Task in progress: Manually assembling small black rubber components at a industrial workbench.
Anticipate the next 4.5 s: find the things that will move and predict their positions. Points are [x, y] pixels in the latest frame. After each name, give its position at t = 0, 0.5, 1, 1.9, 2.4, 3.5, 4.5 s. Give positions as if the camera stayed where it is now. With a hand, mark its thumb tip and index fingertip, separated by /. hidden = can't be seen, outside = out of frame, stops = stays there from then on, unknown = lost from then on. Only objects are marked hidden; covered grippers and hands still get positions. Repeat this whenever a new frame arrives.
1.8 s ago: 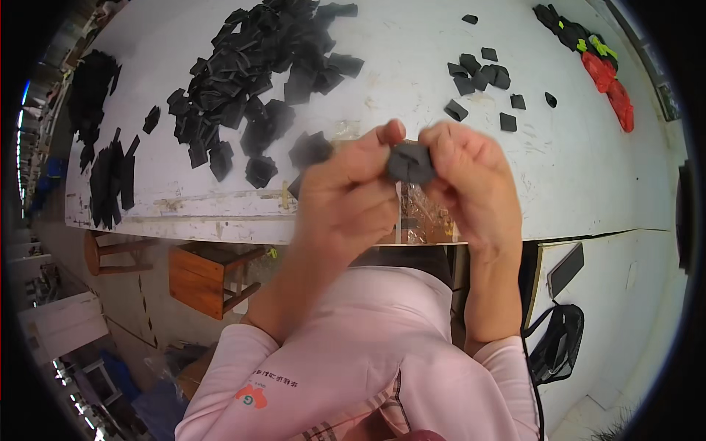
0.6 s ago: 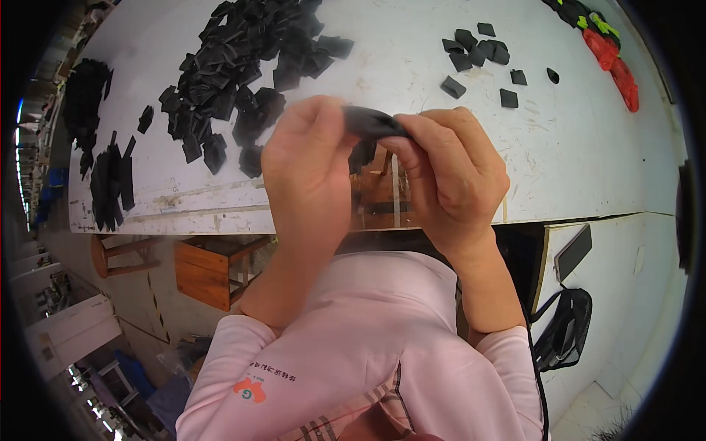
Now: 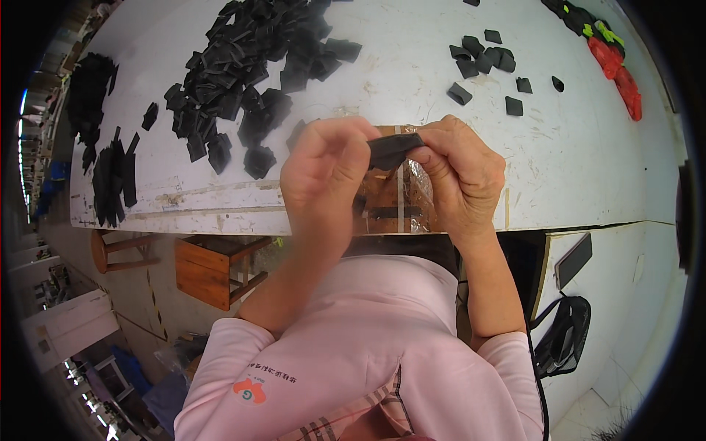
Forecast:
small black rubber sleeve: [394, 148] [499, 28] hidden hidden hidden hidden hidden
small black rubber sleeve: hidden [373, 151] [365, 160] [387, 219] [388, 191] [397, 187] [407, 155]
left hand: [350, 140]/[364, 134] [375, 155]/[371, 143] [346, 167]/[351, 159] [380, 213]/[380, 210] [383, 195]/[379, 193] [370, 181]/[376, 163] [404, 149]/[407, 115]
right hand: [408, 147]/[409, 139] [489, 80]/[469, 82] [395, 189]/[382, 193] [398, 215]/[402, 215] [392, 196]/[397, 190] [419, 173]/[412, 191] [412, 155]/[426, 126]

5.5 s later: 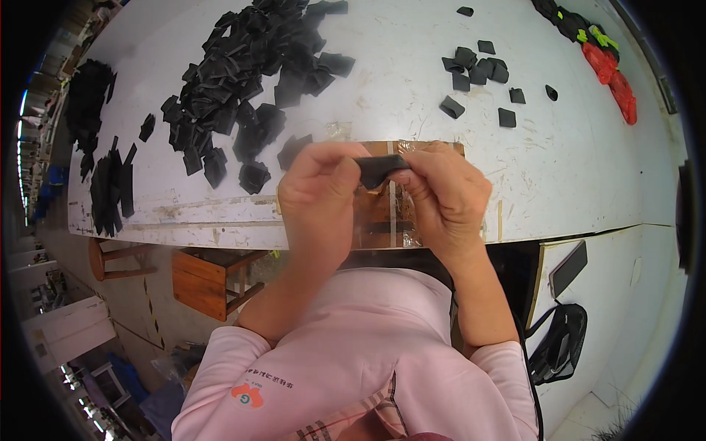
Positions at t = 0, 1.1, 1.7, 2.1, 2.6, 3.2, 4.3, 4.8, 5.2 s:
small black rubber sleeve: [379, 169] [421, 63] stops
small black rubber sleeve: hidden hidden [390, 207] [392, 206] [391, 160] [394, 161] [411, 164] [374, 157] [389, 162]
left hand: [349, 169]/[354, 149] [355, 173]/[349, 167] [386, 207]/[387, 200] [380, 210]/[380, 194] [349, 151]/[365, 140] [372, 156]/[382, 139] [391, 160]/[396, 145] [330, 148]/[341, 141] [350, 155]/[356, 151]
right hand: [394, 172]/[399, 162] [402, 209]/[396, 213] [400, 216]/[404, 206] [404, 201]/[403, 199] [412, 130]/[413, 170] [404, 132]/[397, 161] [395, 176]/[397, 160] [393, 178]/[399, 168] [405, 177]/[408, 169]

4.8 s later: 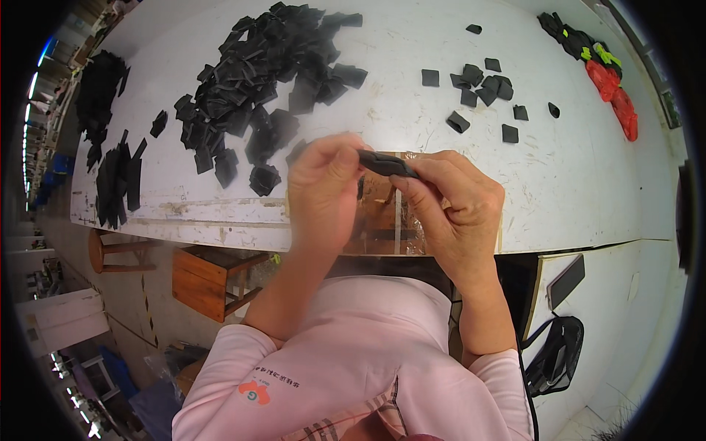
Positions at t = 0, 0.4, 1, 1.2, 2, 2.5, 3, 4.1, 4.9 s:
small black rubber sleeve: [387, 164] [400, 169] [398, 163] [479, 99] hidden hidden hidden hidden hidden
small black rubber sleeve: hidden hidden hidden [352, 226] [402, 211] [416, 229] [402, 208] [402, 185] [392, 169]
left hand: [347, 153]/[357, 147] [365, 161]/[371, 158] [389, 174]/[389, 170] [362, 178]/[356, 172] [370, 221]/[375, 208] [397, 217]/[400, 216] [391, 204]/[391, 200] [379, 171]/[390, 159] [371, 159]/[376, 150]
right hand: [404, 185]/[410, 175] [414, 185]/[418, 177] [416, 179]/[417, 171] [465, 129]/[451, 130] [410, 207]/[399, 206] [434, 214]/[434, 217] [403, 214]/[410, 206] [424, 158]/[417, 184] [393, 192]/[410, 167]

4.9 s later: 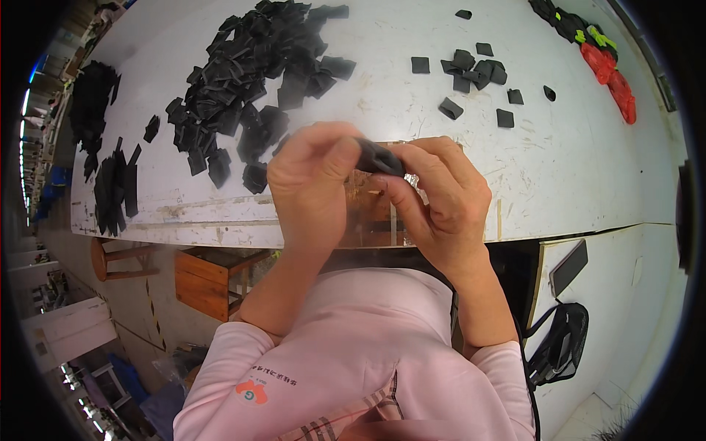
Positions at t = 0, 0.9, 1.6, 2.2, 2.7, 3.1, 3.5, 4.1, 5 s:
small black rubber sleeve: [378, 159] [391, 164] [392, 165] [390, 174] [386, 158] hidden hidden hidden hidden
small black rubber sleeve: hidden hidden hidden hidden hidden [351, 219] [384, 208] [417, 202] [397, 190]
left hand: [355, 150]/[361, 141] [384, 172]/[381, 147] [379, 165]/[378, 155] [383, 167]/[383, 158] [364, 156]/[366, 145] [345, 177]/[344, 171] [378, 233]/[385, 229] [388, 203]/[393, 196] [378, 195]/[372, 192]
right hand: [381, 183]/[397, 156] [409, 177]/[413, 149] [394, 185]/[396, 159] [394, 181]/[396, 162] [393, 163]/[394, 153] [440, 157]/[429, 153] [390, 198]/[381, 204] [423, 189]/[411, 190] [397, 202]/[398, 194]

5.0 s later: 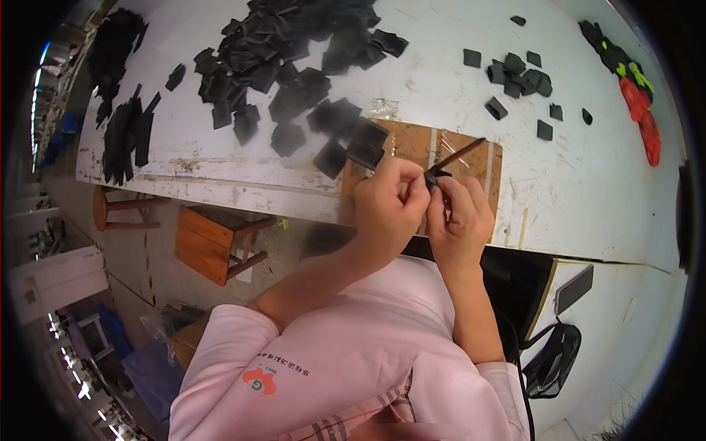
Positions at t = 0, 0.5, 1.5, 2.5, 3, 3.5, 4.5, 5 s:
small black rubber sleeve: [434, 178] [441, 186] [436, 143] [437, 158] [433, 154] [441, 149] hidden hidden
small black rubber sleeve: hidden hidden hidden hidden hidden hidden [397, 205] [425, 200]
left hand: [420, 179]/[415, 175] [422, 170]/[427, 157] [409, 119]/[422, 115] [422, 151]/[424, 142] [441, 156]/[438, 151] [439, 161]/[445, 144] [379, 198]/[384, 189] [407, 190]/[410, 191]
right hand: [437, 190]/[440, 182] [468, 175]/[457, 192] [443, 162]/[473, 134] [457, 162]/[463, 146] [458, 163]/[459, 146] [469, 164]/[469, 148] [411, 213]/[421, 203] [441, 217]/[441, 193]

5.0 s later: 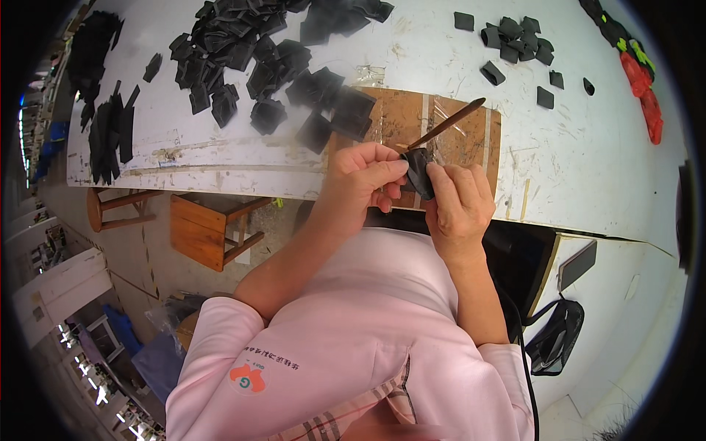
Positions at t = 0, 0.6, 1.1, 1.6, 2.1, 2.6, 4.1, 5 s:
small black rubber sleeve: [418, 173] [411, 155] [465, 181] [448, 120] [434, 129] [443, 131] [451, 118] [552, 83]
left hand: [398, 163]/[401, 163] [402, 160]/[402, 155] [391, 118]/[403, 109] [406, 89]/[428, 97] [412, 110]/[421, 97] [446, 114]/[448, 84] [437, 118]/[430, 119] [364, 137]/[365, 139]
right hand: [437, 191]/[435, 165] [424, 169]/[425, 158] [500, 156]/[484, 177] [498, 93]/[475, 125] [464, 98]/[457, 130] [433, 149]/[472, 100] [466, 120]/[473, 118] [405, 173]/[413, 165]

